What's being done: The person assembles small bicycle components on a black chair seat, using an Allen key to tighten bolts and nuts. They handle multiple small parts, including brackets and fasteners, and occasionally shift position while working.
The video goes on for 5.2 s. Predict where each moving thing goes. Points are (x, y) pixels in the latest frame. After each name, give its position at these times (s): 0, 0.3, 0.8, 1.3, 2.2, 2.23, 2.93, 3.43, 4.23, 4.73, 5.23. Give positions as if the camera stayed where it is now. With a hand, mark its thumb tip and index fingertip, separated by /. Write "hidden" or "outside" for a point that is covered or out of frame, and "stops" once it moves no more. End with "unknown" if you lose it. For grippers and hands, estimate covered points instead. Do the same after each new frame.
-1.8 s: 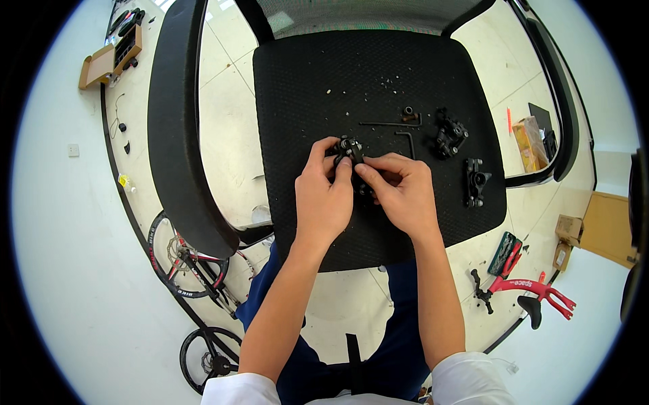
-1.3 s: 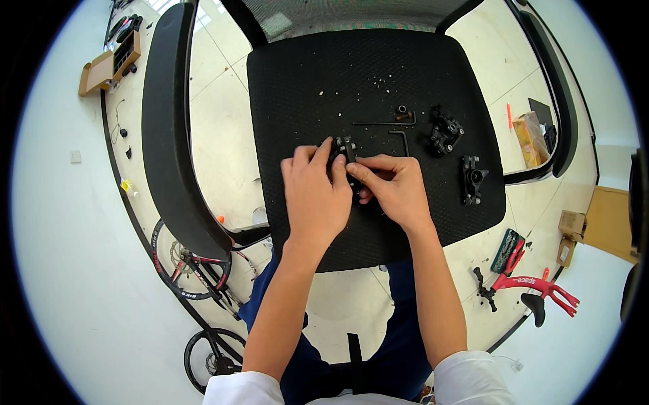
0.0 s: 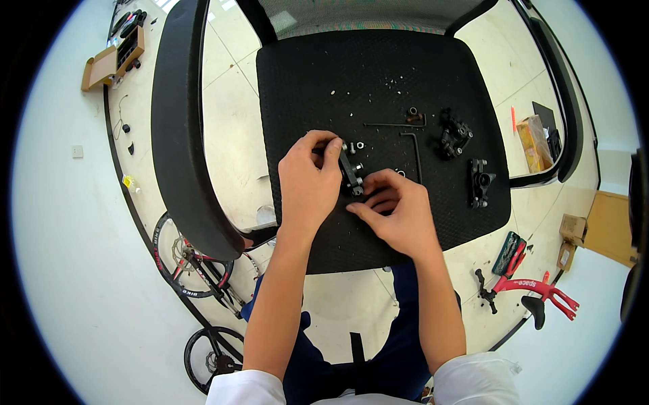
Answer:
black brake caliper with bracket and bolts: (346, 172) (348, 171) (353, 169) (361, 171) (351, 171) (351, 171) (349, 175) (341, 174) (346, 169) (346, 168) (349, 162)
left hand: (334, 143)/(333, 144) (331, 144)/(329, 145) (333, 142)/(332, 145) (342, 141)/(337, 147) (328, 148)/(325, 151) (328, 148)/(326, 151) (336, 188)/(341, 172) (338, 208)/(336, 193) (336, 202)/(344, 189) (335, 202)/(344, 188) (333, 198)/(345, 181)
right hand: (354, 207)/(365, 188) (357, 198)/(361, 183) (367, 194)/(369, 182) (379, 189)/(376, 179) (363, 195)/(367, 187) (363, 195)/(367, 187) (372, 195)/(368, 180) (370, 199)/(360, 186) (365, 182)/(361, 207) (367, 188)/(363, 202) (366, 178)/(359, 203)

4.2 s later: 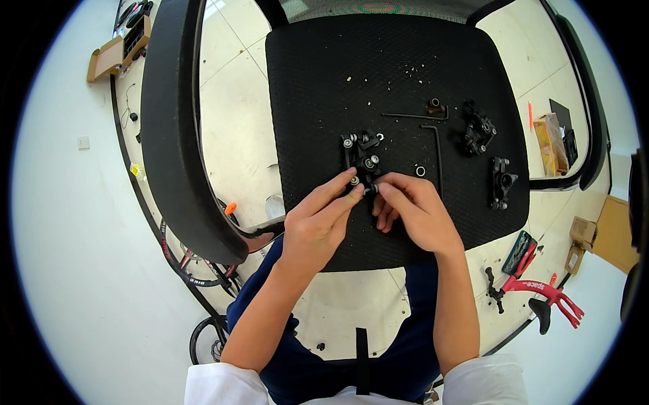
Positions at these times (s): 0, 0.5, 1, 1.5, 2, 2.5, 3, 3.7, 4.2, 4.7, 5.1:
left hand: (350, 197)/(359, 185) (348, 198)/(358, 183) (347, 194)/(361, 176) (348, 184)/(356, 169) (348, 183)/(356, 167) (347, 182)/(356, 167) (348, 182)/(358, 165) (349, 185)/(359, 168) (352, 187)/(363, 170) (349, 153)/(336, 142) (354, 151)/(348, 141)
right hand: (382, 178)/(376, 203) (383, 184)/(379, 198) (383, 173)/(375, 199) (383, 174)/(373, 205) (387, 178)/(380, 185) (383, 173)/(380, 192) (389, 164)/(377, 192) (381, 168)/(374, 202) (380, 170)/(375, 204) (384, 156)/(386, 144) (383, 152)/(380, 140)

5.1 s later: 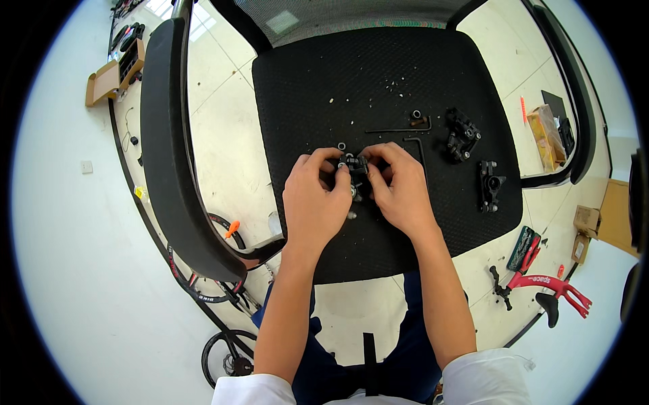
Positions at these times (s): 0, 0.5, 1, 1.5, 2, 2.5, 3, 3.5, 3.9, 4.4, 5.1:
black brake caliper with bracket and bolts: (354, 177) (358, 191) (358, 199) (363, 206) stops
silver washer: (350, 156) (350, 156) (350, 156) (350, 156) (350, 156) (350, 156) (350, 156) (351, 157) (358, 182) hidden hidden
dark metal spacer ring: (342, 146) (342, 146) (342, 146) (342, 146) (342, 146) (342, 146) (342, 146) (342, 146) (342, 146) (342, 146) (364, 181)
left hand: (342, 169)/(336, 159) (356, 187)/(356, 168) (360, 192)/(349, 178) (361, 201)/(355, 182) (350, 197)/(346, 176) (350, 196)/(349, 172) (347, 192)/(349, 173) (350, 163)/(341, 159) (350, 188)/(351, 174) (350, 181)/(356, 163) (361, 188)/(362, 176)
right hand: (370, 167)/(366, 155) (376, 182)/(368, 167) (375, 176)/(365, 169) (368, 185)/(363, 176) (376, 183)/(368, 174) stops

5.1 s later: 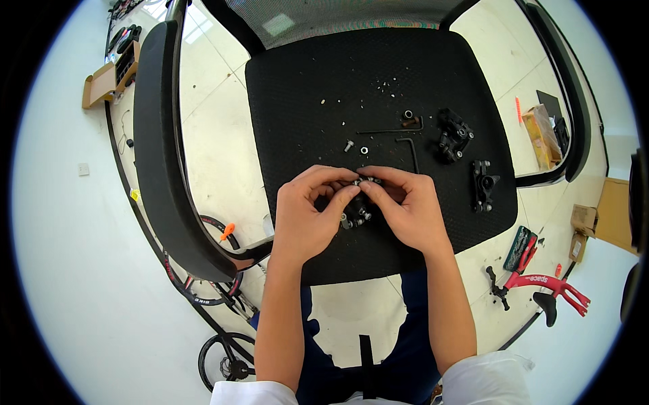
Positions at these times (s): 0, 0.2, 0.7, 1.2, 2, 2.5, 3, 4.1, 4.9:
black brake caliper with bracket and bolts: (357, 207) (357, 208) (351, 202) (354, 196) (355, 196) (358, 192) (357, 190) (369, 200) (373, 211)
left hand: (353, 190)/(354, 178) (354, 190)/(356, 178) (331, 191)/(327, 169) (341, 193)/(340, 173) (343, 188)/(343, 176) (344, 185)/(344, 175) (347, 183)/(346, 173) (362, 200)/(361, 181) (368, 212)/(365, 200)
right hand: (367, 185)/(363, 172) (367, 185)/(363, 172) (362, 185)/(362, 174) (364, 181)/(362, 169) (366, 180)/(365, 168) (384, 178)/(371, 170) (377, 182)/(371, 174) (381, 181)/(379, 195) (381, 191)/(382, 203)

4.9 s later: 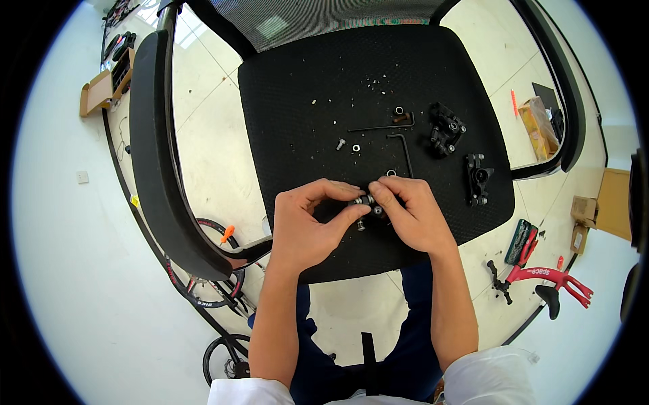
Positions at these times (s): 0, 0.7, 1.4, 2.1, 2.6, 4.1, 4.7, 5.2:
black brake caliper with bracket and bolts: (366, 208) (359, 208) (360, 208) (358, 204) (360, 199) (350, 205) (356, 195) (352, 193)
large black Allen key: (407, 155) (407, 155) (407, 155) (403, 146) (408, 155) (379, 187) (381, 177) (387, 174)
left hand: (361, 208)/(358, 197) (355, 207)/(350, 194) (353, 211)/(351, 196) (351, 200)/(350, 187) (360, 189)/(358, 173) (347, 180)/(360, 171) (346, 175)/(352, 159) (343, 173)/(346, 152)
right hand: (374, 187)/(376, 199) (369, 191)/(370, 203) (371, 192)/(374, 206) (401, 154)/(411, 154) (402, 160)/(404, 163) (383, 191)/(385, 190) (377, 181)/(381, 191) (385, 184)/(382, 168)

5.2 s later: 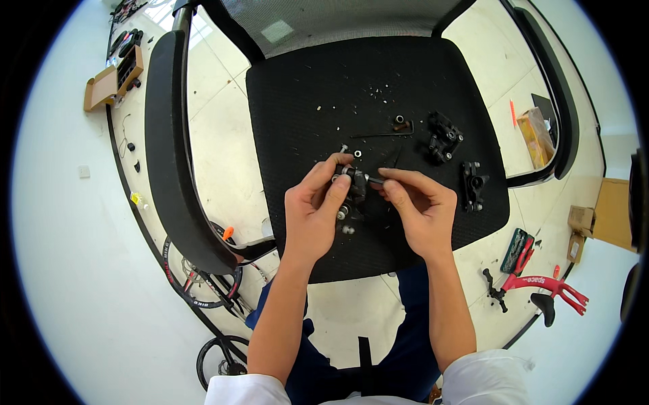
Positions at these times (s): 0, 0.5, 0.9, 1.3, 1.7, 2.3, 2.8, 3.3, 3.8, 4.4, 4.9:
black brake caliper with bracket and bolts: (352, 196) (355, 196) (349, 193) (354, 198) (350, 203) (383, 207) (397, 305) outside outside outside outside
large black Allen key: (386, 176) (394, 218) (375, 181) (384, 181) (395, 194) (408, 209) (456, 263) hidden hidden hidden hidden
left hand: (344, 177)/(348, 157) (350, 180)/(350, 156) (337, 171)/(343, 152) (348, 179)/(350, 156) (346, 183)/(355, 166) (379, 202)/(384, 177) (389, 295)/(400, 250) outside unknown
right hand: (383, 188)/(381, 173) (390, 192)/(378, 178) (381, 195)/(371, 163) (387, 189)/(380, 170) (385, 194)/(374, 182) (407, 218)/(406, 189) (428, 292)/(420, 280) outside outside outside outside

